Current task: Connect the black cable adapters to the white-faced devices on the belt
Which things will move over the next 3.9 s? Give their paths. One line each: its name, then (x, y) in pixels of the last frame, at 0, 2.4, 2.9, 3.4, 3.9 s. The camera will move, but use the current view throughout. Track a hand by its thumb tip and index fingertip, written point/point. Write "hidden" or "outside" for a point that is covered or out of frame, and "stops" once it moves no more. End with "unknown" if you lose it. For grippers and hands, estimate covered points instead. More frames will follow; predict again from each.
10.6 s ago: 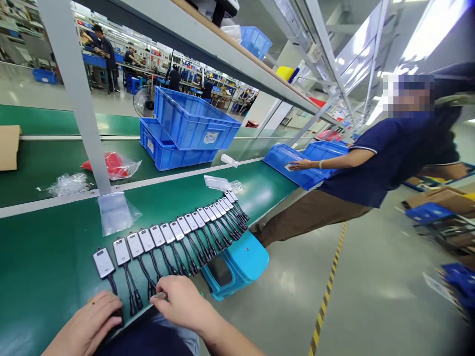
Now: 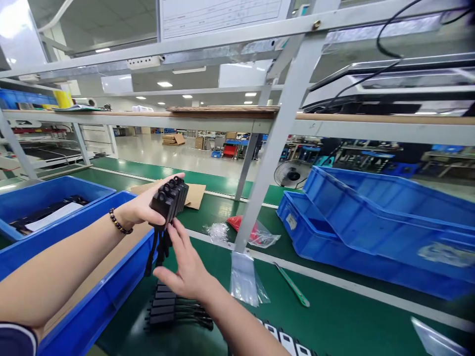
bunch of black cable adapters: (165, 213) (189, 274) stops
bunch of black cable adapters: hidden (123, 225) (123, 213) (148, 174) (200, 203)
left hand: (164, 222)/(180, 177) (132, 223)/(125, 204) (133, 210)/(127, 187) (154, 177)/(141, 135) (216, 221)/(213, 164)
right hand: (157, 279)/(170, 229) (218, 289)/(215, 274) (230, 285)/(227, 269) (214, 262)/(209, 246) (213, 258)/(222, 224)

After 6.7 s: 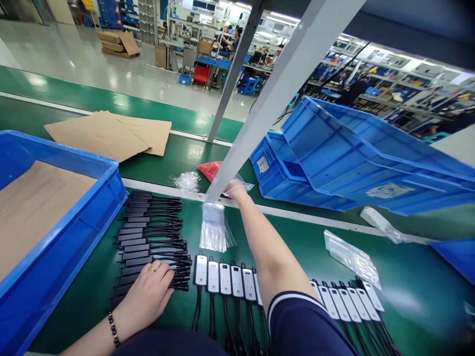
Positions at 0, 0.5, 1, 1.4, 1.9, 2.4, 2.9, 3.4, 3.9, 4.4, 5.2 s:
handful of small red caps: hidden (236, 187) (229, 243) (212, 259) (189, 279) (184, 284) hidden hidden hidden hidden hidden
left hand: (169, 284)/(173, 281) (167, 285)/(175, 275) (167, 287)/(173, 283) (188, 285)/(192, 281) (187, 274)/(184, 280) (183, 281)/(181, 286) (185, 271)/(185, 277) (183, 279)/(179, 278) (183, 281)/(179, 282) (185, 273)/(185, 275) (188, 274)/(183, 279)

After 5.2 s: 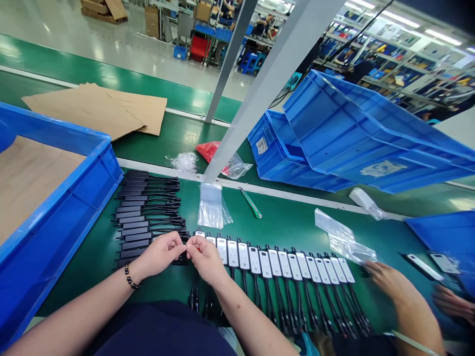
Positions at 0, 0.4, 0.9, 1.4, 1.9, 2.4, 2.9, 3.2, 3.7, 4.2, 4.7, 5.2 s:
left hand: (186, 246)/(181, 252) (183, 247)/(183, 249) (175, 246)/(175, 252) (184, 244)/(188, 243) (183, 242)/(183, 246) (185, 245)/(179, 248) (183, 237)/(184, 245) (176, 231)/(178, 231) (177, 239)/(184, 229) (186, 234)/(185, 236) (179, 233)/(181, 231) (179, 231)/(176, 233)
right hand: (187, 245)/(187, 250) (187, 243)/(187, 244) (211, 233)/(210, 234) (190, 241)/(191, 246) (187, 241)/(188, 246) (184, 241)/(186, 246) (203, 234)/(202, 228) (218, 228)/(211, 227) (209, 231)/(208, 230) (196, 227)/(195, 227) (189, 229)/(192, 231) (183, 229)/(183, 232)

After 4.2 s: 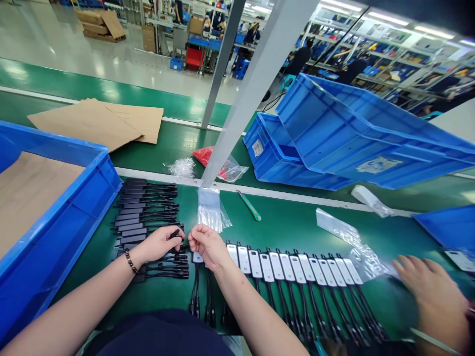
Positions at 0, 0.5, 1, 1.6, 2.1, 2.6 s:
left hand: (183, 240)/(183, 242) (176, 239)/(179, 236) (177, 237)/(174, 239) (176, 236)/(175, 239) (176, 233)/(177, 232) (177, 235)/(172, 240)
right hand: (192, 233)/(192, 233) (186, 234)/(190, 237) (180, 235)/(181, 238) (178, 233)/(181, 236) (181, 229)/(182, 230) (174, 233)/(180, 237)

